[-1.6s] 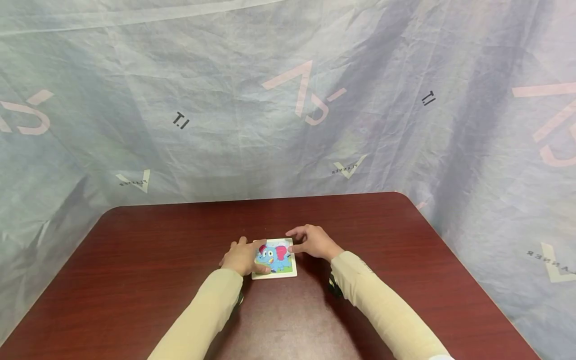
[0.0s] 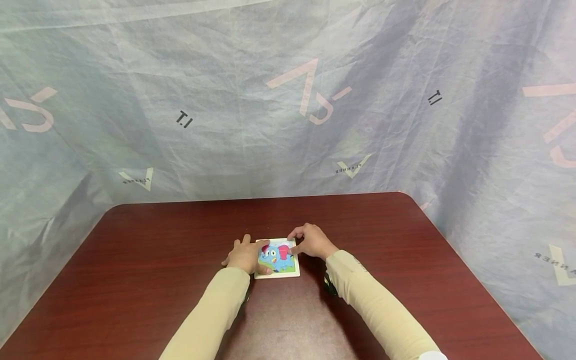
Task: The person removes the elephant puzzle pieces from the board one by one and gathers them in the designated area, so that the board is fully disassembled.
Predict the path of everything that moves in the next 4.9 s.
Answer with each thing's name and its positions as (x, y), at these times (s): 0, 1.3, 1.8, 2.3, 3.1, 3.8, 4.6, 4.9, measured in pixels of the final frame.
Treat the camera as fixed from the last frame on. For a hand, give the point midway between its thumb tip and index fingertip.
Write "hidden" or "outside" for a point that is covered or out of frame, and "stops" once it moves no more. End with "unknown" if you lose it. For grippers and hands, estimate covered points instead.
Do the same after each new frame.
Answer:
pink and white corner puzzle piece: (289, 246) (289, 246) (289, 245) (288, 245) (287, 243) (291, 238) (306, 239) (306, 241)
right hand: (292, 247) (294, 247) (295, 248) (295, 247) (292, 244) (297, 239) (312, 240) (312, 243)

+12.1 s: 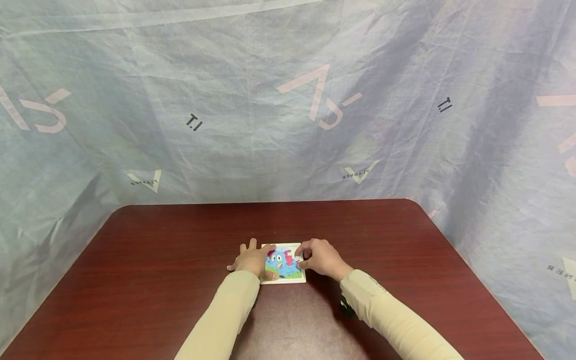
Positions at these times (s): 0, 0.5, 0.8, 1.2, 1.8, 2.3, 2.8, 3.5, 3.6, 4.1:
pink and blue edge puzzle piece: (293, 261) (293, 260) (293, 260) (293, 260) (294, 259) (293, 257) (293, 256) (293, 253) (293, 253) (298, 249)
right hand: (299, 262) (299, 262) (300, 262) (300, 262) (301, 262) (300, 259) (299, 260) (300, 257) (301, 256) (305, 251)

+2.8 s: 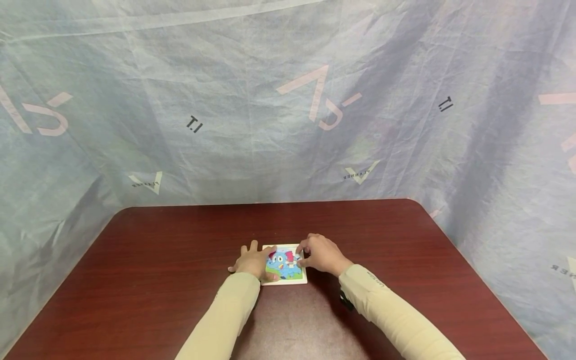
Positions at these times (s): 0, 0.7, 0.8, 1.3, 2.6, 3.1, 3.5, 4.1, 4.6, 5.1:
pink and blue edge puzzle piece: (293, 257) (294, 254) (294, 254) (299, 250) (321, 244) (329, 244) (333, 245) stops
right hand: (300, 261) (301, 258) (301, 257) (306, 252) (329, 246) (337, 247) stops

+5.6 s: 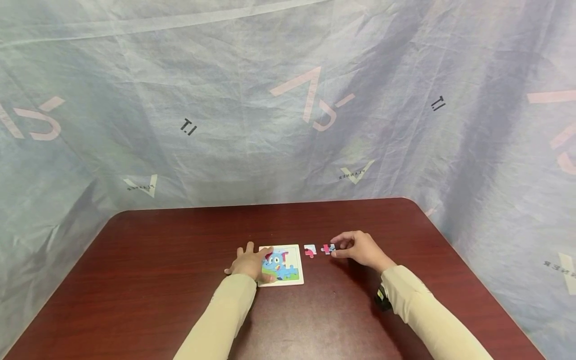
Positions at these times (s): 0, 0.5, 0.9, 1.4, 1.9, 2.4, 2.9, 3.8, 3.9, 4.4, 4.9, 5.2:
right hand: (336, 250) (325, 252) (319, 257) (310, 262) (299, 268) (295, 271) (296, 273) (297, 270) (297, 270) (298, 274) (298, 274) (297, 269)

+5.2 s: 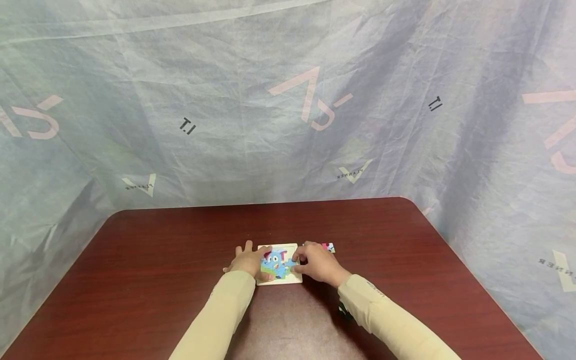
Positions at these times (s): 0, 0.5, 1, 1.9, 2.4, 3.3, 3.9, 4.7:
blue and green corner puzzle piece: (292, 266) (292, 267) (292, 266) (292, 258) (297, 257) (314, 250) (327, 249) (337, 245)
right hand: (296, 268) (296, 269) (296, 270) (298, 262) (303, 259) (321, 254) (333, 252) (344, 247)

